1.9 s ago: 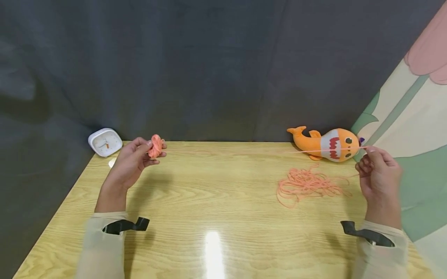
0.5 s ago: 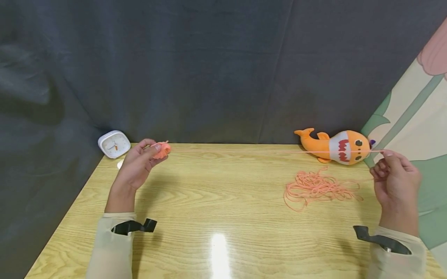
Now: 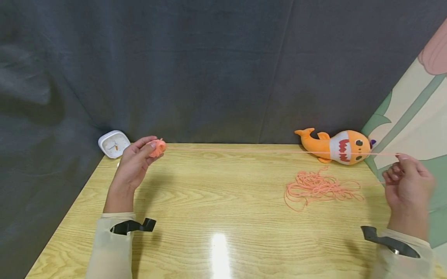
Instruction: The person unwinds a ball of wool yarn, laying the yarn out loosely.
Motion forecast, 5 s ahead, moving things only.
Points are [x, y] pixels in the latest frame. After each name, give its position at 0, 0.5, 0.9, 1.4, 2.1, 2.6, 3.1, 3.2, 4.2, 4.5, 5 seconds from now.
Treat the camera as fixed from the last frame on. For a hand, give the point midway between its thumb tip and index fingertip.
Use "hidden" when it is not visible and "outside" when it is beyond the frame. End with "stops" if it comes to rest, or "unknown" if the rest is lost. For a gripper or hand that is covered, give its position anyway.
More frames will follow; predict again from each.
small ball of orange yarn: [158, 148] [160, 150] [166, 151] [171, 152] [176, 153] [174, 157] [183, 153] [184, 154] [178, 154] stops
left hand: [162, 141] [166, 141] [172, 143] [178, 144] [182, 146] [183, 149] [191, 155] [192, 156] [189, 150] [187, 149] [184, 148]
right hand: [401, 154] [377, 157] [336, 148] [247, 155] [196, 167] [214, 161] [226, 159] [227, 159] [267, 150] [282, 149] [306, 147]

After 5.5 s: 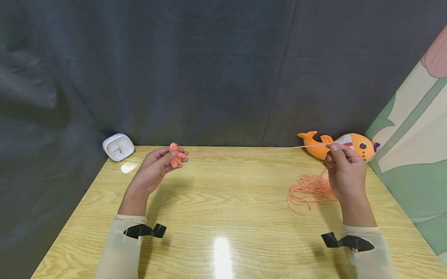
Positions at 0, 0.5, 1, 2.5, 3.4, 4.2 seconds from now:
small ball of orange yarn: [176, 155] [172, 154] [170, 152] [171, 156] [165, 154] [171, 155]
left hand: [186, 150] [181, 150] [178, 149] [178, 151] [170, 148] [177, 149]
right hand: [334, 146] [358, 144] [379, 145] [392, 149] [409, 155] [352, 146]

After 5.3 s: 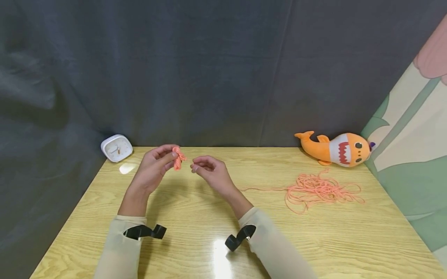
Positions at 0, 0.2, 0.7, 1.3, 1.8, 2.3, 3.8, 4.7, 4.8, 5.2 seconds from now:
small ball of orange yarn: [178, 157] [177, 157] [177, 158] [178, 157] [180, 156] [180, 157] [174, 156] [165, 156] stops
left hand: [184, 151] [183, 151] [183, 151] [181, 151] [183, 152] [182, 152] [178, 152] [174, 151] stops
right hand: [198, 165] [199, 165] [224, 155] [254, 154] [267, 154] [288, 150] [379, 144] [405, 153] [407, 154] [394, 154]

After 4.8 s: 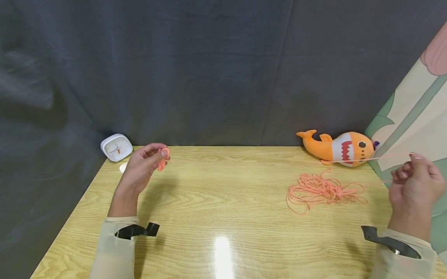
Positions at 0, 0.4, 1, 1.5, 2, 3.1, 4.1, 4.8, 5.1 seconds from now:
small ball of orange yarn: [163, 158] [165, 159] [169, 159] stops
left hand: [173, 150] [173, 151] [177, 151] [181, 152] [182, 152] [182, 152] [183, 154] [182, 153] [179, 152]
right hand: [413, 154] [399, 154] [344, 150] [269, 152] [222, 162] [210, 171] [254, 162] [280, 156] [292, 151]

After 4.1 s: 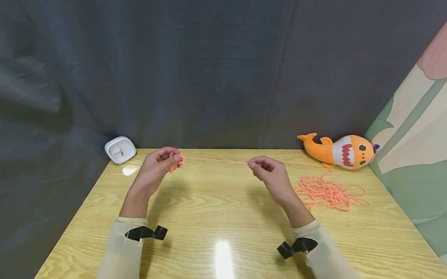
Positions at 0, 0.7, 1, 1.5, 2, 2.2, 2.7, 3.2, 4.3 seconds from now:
small ball of orange yarn: [177, 161] [177, 161] [175, 161] [174, 161] [173, 161] [173, 161] [175, 160] [175, 157] [171, 154]
left hand: [186, 156] [185, 155] [182, 154] [181, 154] [178, 154] [178, 154] [179, 151] [177, 153] [172, 152]
right hand: [255, 164] [281, 159] [293, 153] [313, 148] [338, 144] [343, 143] [357, 145] [374, 147] [425, 157]

